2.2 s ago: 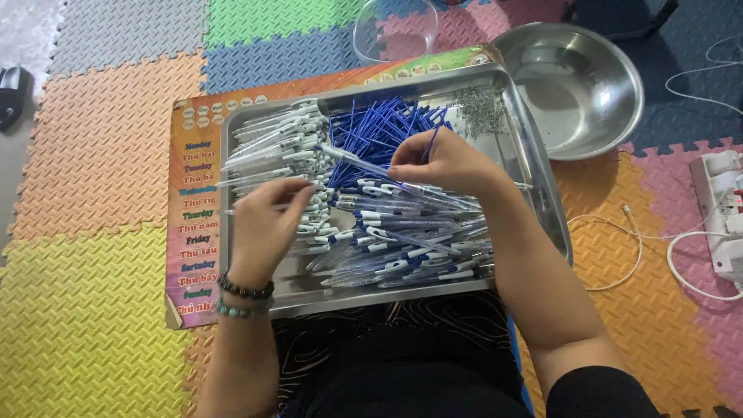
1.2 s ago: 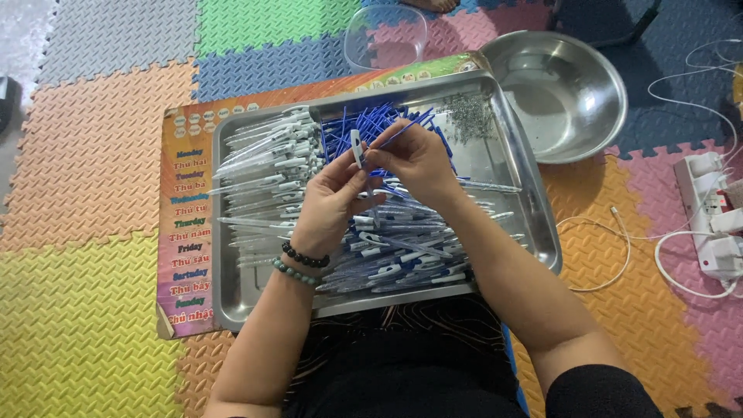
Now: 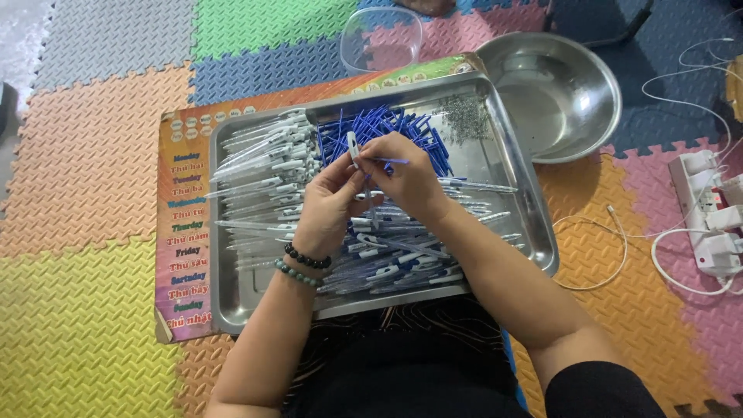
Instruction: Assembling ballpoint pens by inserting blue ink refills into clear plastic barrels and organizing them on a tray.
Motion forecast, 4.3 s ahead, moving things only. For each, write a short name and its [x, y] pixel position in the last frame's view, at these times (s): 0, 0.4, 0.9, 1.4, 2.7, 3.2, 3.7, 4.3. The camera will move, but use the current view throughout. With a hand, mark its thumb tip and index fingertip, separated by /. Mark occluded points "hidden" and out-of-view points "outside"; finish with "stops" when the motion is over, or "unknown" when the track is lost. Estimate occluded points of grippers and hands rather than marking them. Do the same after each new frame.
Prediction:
clear pen barrel with white clip: [360, 170] [378, 185] [379, 190] [377, 188] [378, 196] [373, 203] [333, 184] [320, 189]
blue ink refill: [387, 160] [414, 122] [434, 119] [426, 124] [433, 125] [442, 113] [400, 154] hidden
left hand: [362, 173]/[360, 149] [378, 183]/[379, 158] [378, 191]/[382, 167] [374, 190]/[380, 166] [379, 196]/[384, 170] [375, 195]/[374, 159] [336, 164]/[347, 162] [325, 167]/[333, 165]
right hand: [358, 160]/[362, 158] [382, 122]/[379, 144] [390, 112]/[395, 130] [387, 123]/[385, 139] [379, 139]/[403, 151] [393, 116]/[418, 122] [368, 152]/[366, 171] [385, 136]/[380, 132]

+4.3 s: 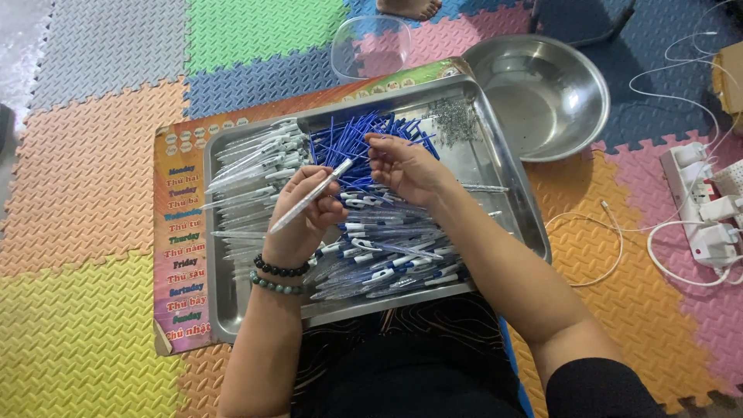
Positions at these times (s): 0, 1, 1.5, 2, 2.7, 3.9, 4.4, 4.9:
clear pen barrel with white clip: [311, 195] [310, 197] [270, 161] [252, 225] [252, 240] stops
blue ink refill: hidden [481, 100] [456, 118] [431, 134] [521, 67] [387, 141] [382, 150] [384, 154]
blue ink refill with spring: [361, 151] [472, 88] hidden hidden hidden hidden hidden hidden
left hand: [316, 173]/[324, 171] [307, 170]/[312, 154] [275, 166]/[270, 150] [267, 230]/[270, 214] [344, 227]/[343, 219] [354, 190]/[342, 155] [354, 194]/[336, 156] [354, 193]/[331, 154]
right hand: [375, 140]/[370, 136] [460, 86]/[456, 105] [417, 112]/[421, 101] [410, 132]/[403, 112] [516, 70]/[499, 69] [351, 168]/[356, 157] [348, 175]/[352, 165] [349, 181]/[352, 172]

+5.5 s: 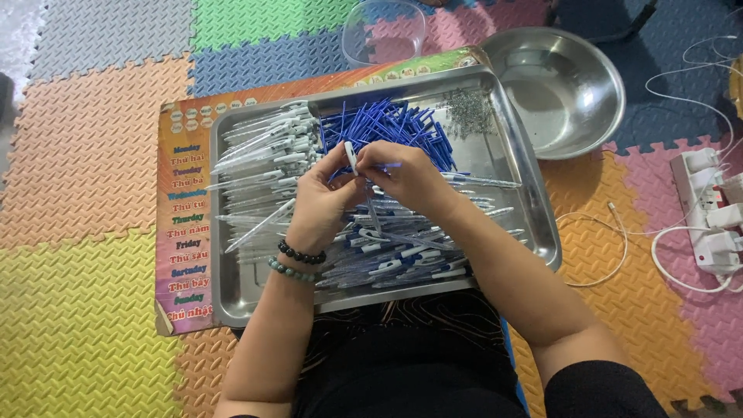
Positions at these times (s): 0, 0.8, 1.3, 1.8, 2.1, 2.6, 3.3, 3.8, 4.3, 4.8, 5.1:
clear pen barrel with white clip: [362, 183] [372, 194] [371, 199] [371, 197] [370, 197] [370, 198] [368, 201] [368, 202] [372, 203] [376, 208] [366, 212]
blue ink refill: [387, 165] [415, 123] [427, 111] [422, 114] [424, 121] [430, 126] [430, 129] [429, 130] [422, 130] [439, 109] [407, 118]
left hand: [366, 182]/[344, 141] [376, 197]/[368, 156] [377, 201]/[373, 160] [374, 200]/[373, 162] [374, 199]/[374, 160] [374, 198]/[373, 161] [375, 200]/[374, 163] [375, 200]/[375, 164] [379, 202]/[378, 165] [380, 214]/[381, 171] [371, 195]/[369, 157]
right hand: [365, 171]/[362, 170] [374, 140]/[381, 151] [383, 124]/[388, 136] [378, 131]/[384, 143] [378, 131]/[376, 140] [377, 137]/[375, 146] [378, 141]/[385, 152] [381, 140]/[379, 148] [376, 146]/[388, 154] [398, 122]/[413, 137] [400, 115]/[401, 145]

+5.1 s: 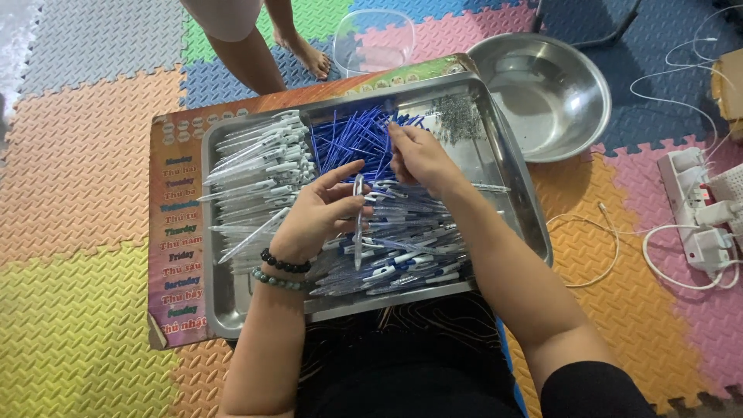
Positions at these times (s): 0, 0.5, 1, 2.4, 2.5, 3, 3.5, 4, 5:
clear pen barrel with white clip: [359, 218] [331, 205] [325, 209] [357, 209] [357, 211] [355, 212] [293, 177] [245, 218] [240, 225]
blue ink refill with spring: hidden hidden [367, 153] [391, 154] [392, 153] [431, 115] [482, 93] [483, 99] hidden
left hand: [363, 201]/[360, 164] [341, 182]/[346, 172] [340, 181]/[347, 164] [366, 183]/[372, 168] [366, 184]/[372, 167] [363, 183]/[367, 165] [306, 178]/[301, 160] [257, 213]/[258, 204] [373, 177]/[362, 154]
right hand: [391, 123]/[392, 151] [360, 162]/[354, 167] [379, 138]/[376, 132] [384, 156]/[383, 154] [386, 152]/[387, 154] [423, 113]/[424, 118] [463, 102]/[466, 110] [476, 102]/[469, 107] [393, 181]/[394, 169]

